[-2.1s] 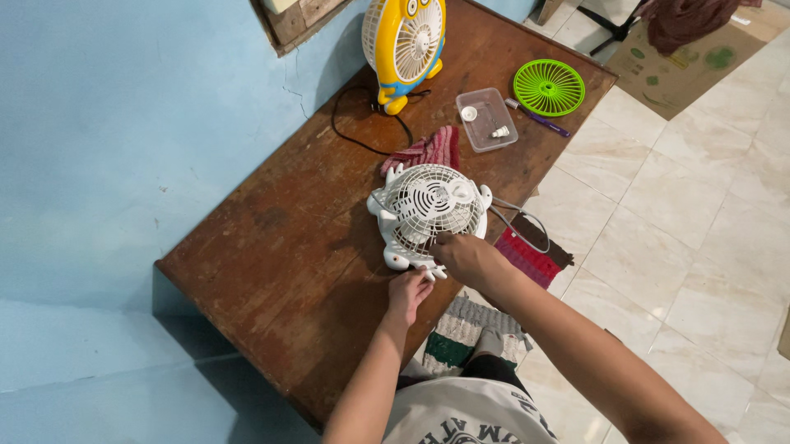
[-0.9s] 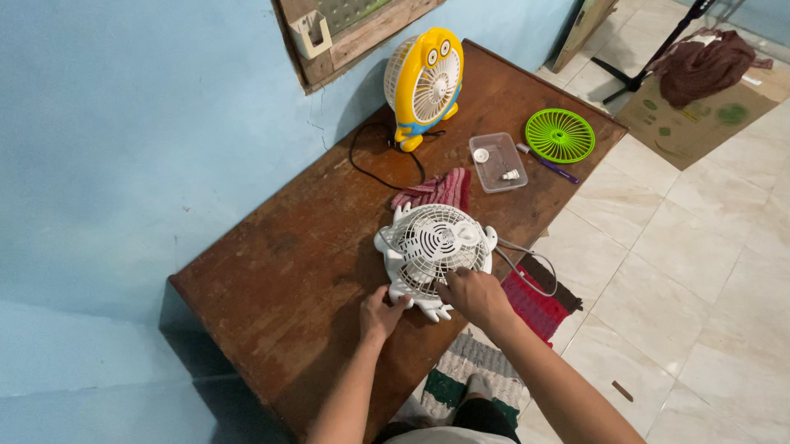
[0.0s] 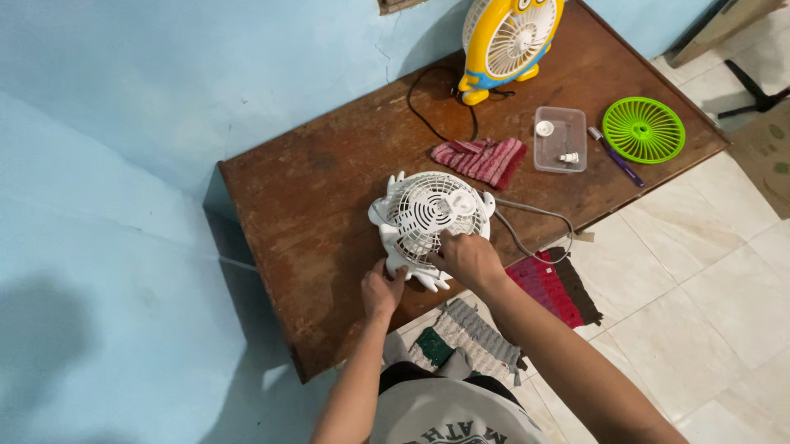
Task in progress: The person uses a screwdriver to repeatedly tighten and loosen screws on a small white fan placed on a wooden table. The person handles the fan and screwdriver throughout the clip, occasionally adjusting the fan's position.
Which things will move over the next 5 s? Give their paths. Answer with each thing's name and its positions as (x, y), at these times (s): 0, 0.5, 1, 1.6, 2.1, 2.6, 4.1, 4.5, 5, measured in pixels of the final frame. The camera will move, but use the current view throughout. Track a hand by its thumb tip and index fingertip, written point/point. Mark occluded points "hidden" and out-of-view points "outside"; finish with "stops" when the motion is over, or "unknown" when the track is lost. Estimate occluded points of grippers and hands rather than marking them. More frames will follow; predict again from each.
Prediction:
left hand: (405, 267)/(388, 259) (413, 285)/(414, 288) (426, 274)/(431, 273) (429, 269)/(435, 272) (416, 265)/(414, 260) (447, 261)/(447, 251) (450, 266)/(451, 252) stops
right hand: (429, 255)/(452, 244) (436, 276)/(443, 263) (433, 273)/(424, 257) (448, 263)/(450, 263) (443, 264)/(448, 246) (440, 270)/(439, 250) (446, 272)/(446, 250) (442, 269)/(446, 256) (439, 269)/(444, 259)

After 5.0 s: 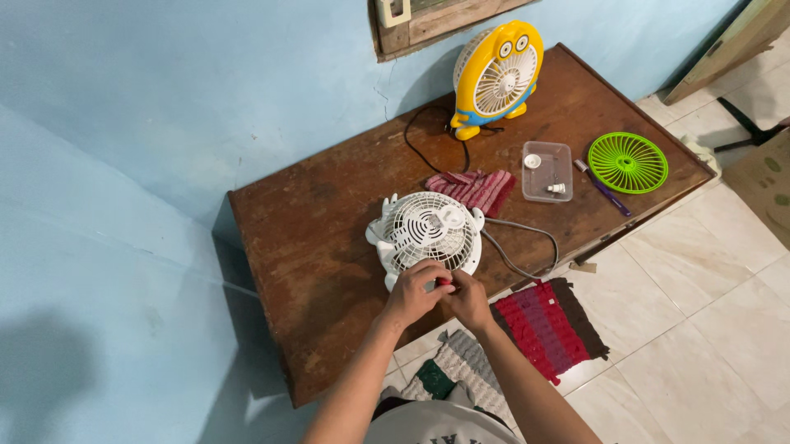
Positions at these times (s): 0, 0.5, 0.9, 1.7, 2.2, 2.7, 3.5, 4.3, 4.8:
left hand: (451, 287)/(446, 276) (444, 282)/(450, 272) (443, 281)/(450, 273) (443, 278)/(449, 265) (448, 282)/(454, 272) (450, 284)/(449, 267) (428, 292)/(423, 284) (429, 288)/(433, 293) (426, 290)/(437, 294)
right hand: (438, 290)/(443, 280) (440, 286)/(434, 291) (438, 284)/(432, 286) (439, 284)/(432, 287) (440, 286)/(433, 288) (440, 284)/(433, 285) (441, 292)/(427, 273) (443, 280)/(443, 276) (443, 285)/(445, 284)

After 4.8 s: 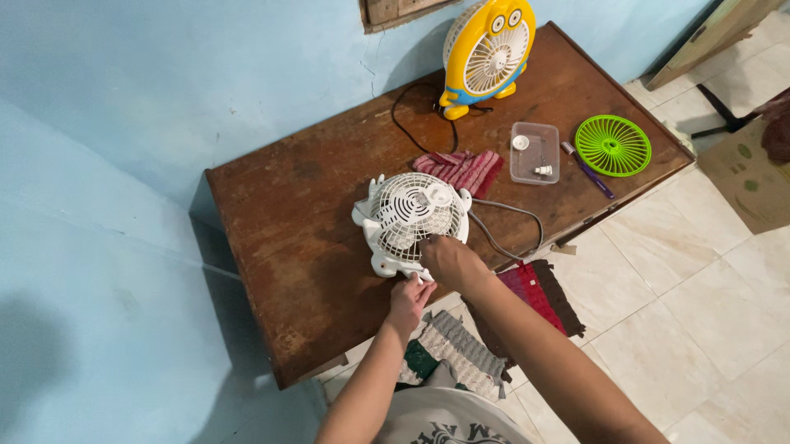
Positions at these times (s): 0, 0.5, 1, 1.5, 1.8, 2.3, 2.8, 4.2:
small white fan: (413, 222) (412, 217) (413, 220) (413, 222) (412, 222) (410, 221) (409, 220) (404, 207)
left hand: (414, 270)/(424, 274) (408, 269)/(421, 270) (409, 273)/(420, 273) (411, 272)/(425, 271) (414, 273)/(425, 276) (411, 276)/(424, 279) (411, 273)/(423, 276) (493, 149)/(501, 160)
right hand: (432, 264)/(434, 262) (430, 265)/(422, 258) (427, 259)/(423, 254) (424, 262)/(431, 257) (426, 269)/(429, 249) (431, 260)/(435, 258) (430, 265)/(429, 260) (543, 160)/(540, 157)

